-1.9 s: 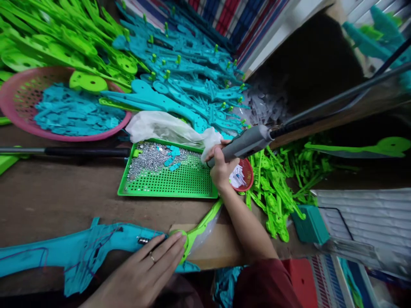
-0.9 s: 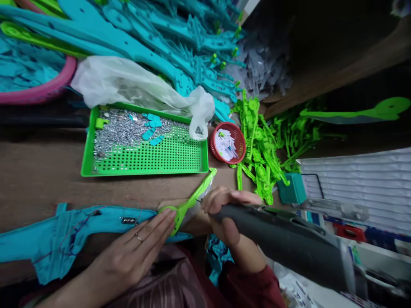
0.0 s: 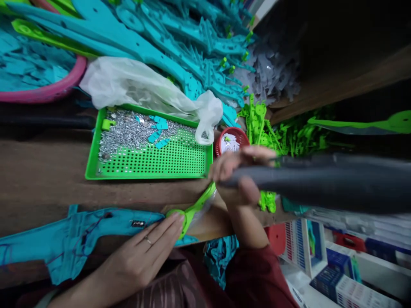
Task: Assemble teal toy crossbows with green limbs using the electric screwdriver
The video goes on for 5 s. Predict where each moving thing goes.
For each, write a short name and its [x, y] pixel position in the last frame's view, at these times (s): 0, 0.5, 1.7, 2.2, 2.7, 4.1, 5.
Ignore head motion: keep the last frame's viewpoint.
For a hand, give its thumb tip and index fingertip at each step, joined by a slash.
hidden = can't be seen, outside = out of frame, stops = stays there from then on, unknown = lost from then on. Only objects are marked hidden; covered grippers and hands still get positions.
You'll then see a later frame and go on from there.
grey electric screwdriver: [315, 182] [248, 121] hidden outside [286, 159] stops
teal crossbow body with green limbs: [71, 243] [71, 243] [71, 243] [74, 249] [19, 265] [58, 254] [46, 267]
left hand: [162, 252]/[182, 231] [167, 242]/[185, 223] [167, 240]/[182, 223] [171, 244]/[184, 224] [86, 254]/[80, 233] [72, 233]/[72, 233] [72, 250]/[67, 239]
right hand: [230, 181]/[235, 156] [208, 124]/[211, 115] [238, 297]/[259, 250] [197, 294]/[179, 268] unknown

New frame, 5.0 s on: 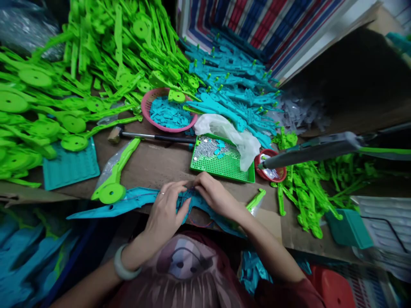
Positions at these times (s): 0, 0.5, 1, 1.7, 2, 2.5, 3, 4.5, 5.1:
teal crossbow body with green limbs: [180, 201] [184, 202] [186, 205] [185, 202] [181, 199] [181, 197] [178, 196] [195, 205] [195, 198]
left hand: [187, 198]/[188, 191] [190, 195]/[192, 188] [193, 195]/[198, 187] [190, 203]/[194, 198] [189, 201]/[194, 200] [188, 209]/[193, 204] [185, 213]/[194, 208] [195, 215]/[202, 211] [192, 215]/[199, 210]
right hand: [196, 187]/[195, 190] [199, 188]/[197, 190] [196, 203]/[194, 203] [198, 196]/[196, 197] [198, 195]/[195, 195] [198, 193]/[196, 194] [197, 194]/[196, 197] [204, 199]/[203, 203] [203, 196]/[199, 195]

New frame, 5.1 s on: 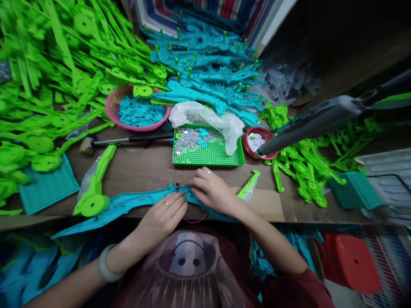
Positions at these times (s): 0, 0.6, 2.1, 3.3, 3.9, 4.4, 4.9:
left hand: [181, 211]/[189, 204] [181, 214]/[189, 205] [182, 219]/[190, 209] [184, 200]/[182, 205] [186, 201]/[191, 194] stops
right hand: [189, 190]/[186, 190] [182, 190]/[184, 193] [177, 194]/[177, 198] [200, 203]/[194, 198] [203, 201]/[194, 197] [201, 189]/[202, 193] [207, 194]/[203, 196]

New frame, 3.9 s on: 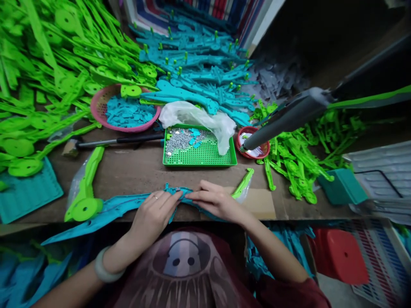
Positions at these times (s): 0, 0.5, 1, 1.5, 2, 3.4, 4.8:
left hand: [177, 203]/[182, 196] [177, 201]/[183, 196] [178, 202]/[182, 197] [182, 202]/[183, 201] [183, 202]/[185, 200] [182, 202]/[190, 199] [142, 218]/[150, 209]
right hand: [194, 202]/[185, 199] [193, 190]/[194, 194] [198, 196]/[195, 197] [201, 199]/[201, 199] [204, 195]/[202, 200] [212, 208]/[205, 209] [193, 215]/[191, 208]

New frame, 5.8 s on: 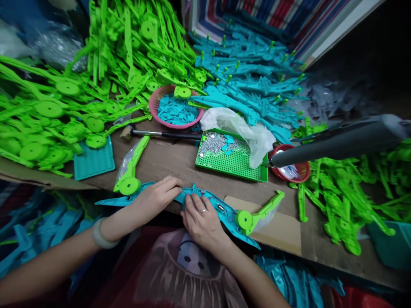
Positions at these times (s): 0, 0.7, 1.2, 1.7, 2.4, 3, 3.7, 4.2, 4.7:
teal crossbow body with green limbs: [191, 198] [193, 201] [198, 198] [202, 196] [197, 205] [197, 205] [202, 207] [201, 206] [201, 202]
teal crossbow cover shell: [238, 107] [238, 107] [244, 107] [317, 3] [191, 191] [194, 191] [201, 194] stops
left hand: [177, 193]/[181, 195] [177, 207]/[183, 202] unknown
right hand: [182, 213]/[183, 205] [198, 103]/[195, 106] [240, 115]/[241, 107] outside/[287, 0] [184, 195]/[180, 181] [182, 195]/[178, 181] [185, 193]/[189, 181] [184, 198]/[189, 184] [239, 218]/[243, 212]

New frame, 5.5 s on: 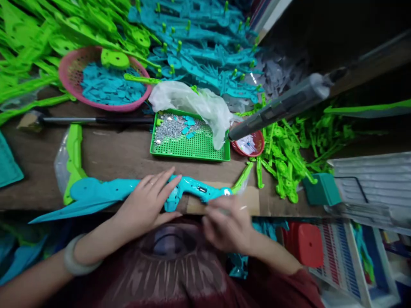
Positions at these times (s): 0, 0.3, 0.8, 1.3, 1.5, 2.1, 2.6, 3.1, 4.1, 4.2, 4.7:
teal crossbow body with green limbs: [172, 195] [171, 196] [169, 195] [170, 195] [171, 194] [168, 200] [170, 200] [167, 199] [177, 203] [176, 204] [172, 209]
teal crossbow cover shell: [172, 190] [171, 191] [169, 190] [170, 190] [171, 189] [168, 195] [170, 193] [168, 193] [177, 199] [176, 200] [173, 204]
left hand: [181, 213]/[183, 180] [181, 210]/[184, 177] [179, 209]/[184, 179] [177, 207]/[184, 185] [168, 201]/[183, 190] [165, 206]/[181, 196] [163, 206]/[183, 202] [163, 206]/[187, 205] [173, 209]/[191, 201] [173, 213]/[189, 204] [128, 159]/[128, 147]
right hand: [208, 214]/[202, 203] [183, 219]/[179, 203] [177, 217]/[176, 200] [205, 231]/[199, 219] [288, 181]/[304, 166] [216, 221]/[219, 207] [246, 213]/[243, 209] [214, 226]/[217, 216] [226, 179]/[217, 175] [212, 181]/[204, 179] [216, 174]/[209, 166]

